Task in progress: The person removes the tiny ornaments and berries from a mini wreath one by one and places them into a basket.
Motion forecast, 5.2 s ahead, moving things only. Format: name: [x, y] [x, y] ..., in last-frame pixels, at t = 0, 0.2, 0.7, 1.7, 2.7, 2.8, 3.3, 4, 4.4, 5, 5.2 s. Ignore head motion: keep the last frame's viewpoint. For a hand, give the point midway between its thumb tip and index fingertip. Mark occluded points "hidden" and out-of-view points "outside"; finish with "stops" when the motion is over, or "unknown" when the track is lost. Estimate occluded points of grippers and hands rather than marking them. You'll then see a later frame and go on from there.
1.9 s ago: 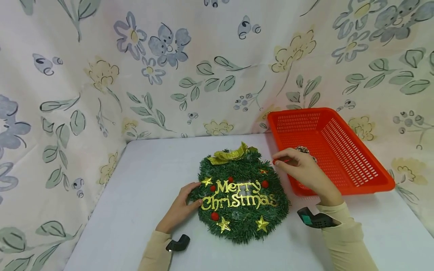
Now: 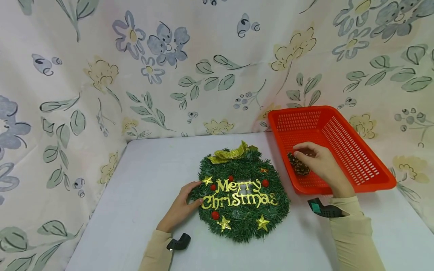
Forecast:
right hand: [295, 151] [296, 151] [299, 151] [300, 155] [300, 150] [298, 150] [277, 157] [256, 169] [240, 183] [221, 200] [218, 204]

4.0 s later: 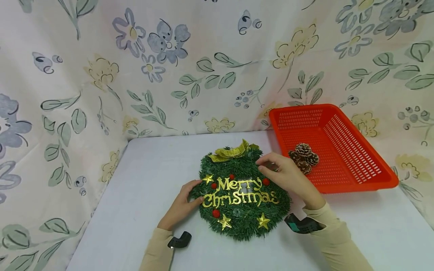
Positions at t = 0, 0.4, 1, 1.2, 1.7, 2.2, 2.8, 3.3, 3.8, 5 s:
small red berry: [216, 213] [216, 213] [216, 213] [216, 213] [216, 213] [216, 213] [216, 214] [217, 209] [219, 203] [236, 172]
right hand: [257, 168] [240, 181] [222, 198] [219, 202] [216, 210] [214, 216] [213, 217] [215, 212] [217, 206] [234, 174]

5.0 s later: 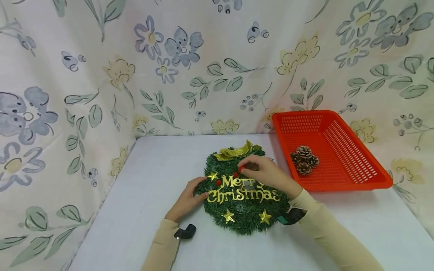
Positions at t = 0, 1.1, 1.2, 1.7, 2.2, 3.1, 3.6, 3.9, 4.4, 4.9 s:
small red berry: [241, 169] [261, 151] [262, 149] [275, 144] [285, 139] [309, 132] [315, 131] [315, 134] [317, 137] [315, 140]
right hand: [239, 170] [259, 151] [261, 150] [274, 144] [284, 139] [308, 132] [314, 130] [316, 132] [317, 136] [314, 139]

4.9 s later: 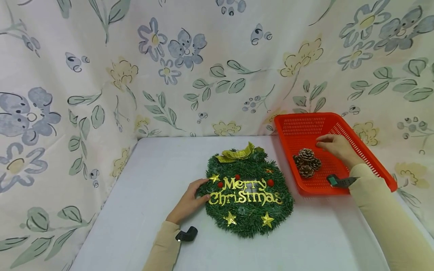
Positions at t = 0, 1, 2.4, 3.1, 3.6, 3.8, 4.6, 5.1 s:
small red berry: [317, 143] hidden hidden hidden hidden hidden [345, 172] [345, 172]
right hand: [317, 142] [316, 144] [303, 134] [288, 138] [279, 147] [276, 151] [267, 165] [263, 174]

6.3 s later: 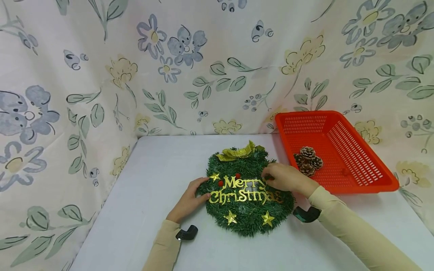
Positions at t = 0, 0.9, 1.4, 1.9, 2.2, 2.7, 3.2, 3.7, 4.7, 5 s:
small red berry: [268, 181] [268, 180] [267, 180] [264, 178] [262, 174] [265, 167] [271, 158] [281, 151] [297, 142] [304, 138]
right hand: [264, 182] [267, 183] [266, 184] [264, 181] [263, 177] [264, 169] [270, 158] [280, 149] [296, 142] [304, 139]

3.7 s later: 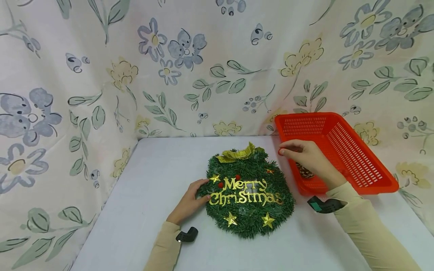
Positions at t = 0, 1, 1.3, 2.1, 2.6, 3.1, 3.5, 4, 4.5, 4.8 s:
small red berry: [280, 152] [296, 143] [304, 140] [319, 138] [324, 141] [324, 145] hidden hidden hidden hidden
right hand: [279, 151] [296, 143] [303, 140] [317, 137] [322, 140] [323, 144] [322, 144] [319, 141] [313, 136] [307, 133]

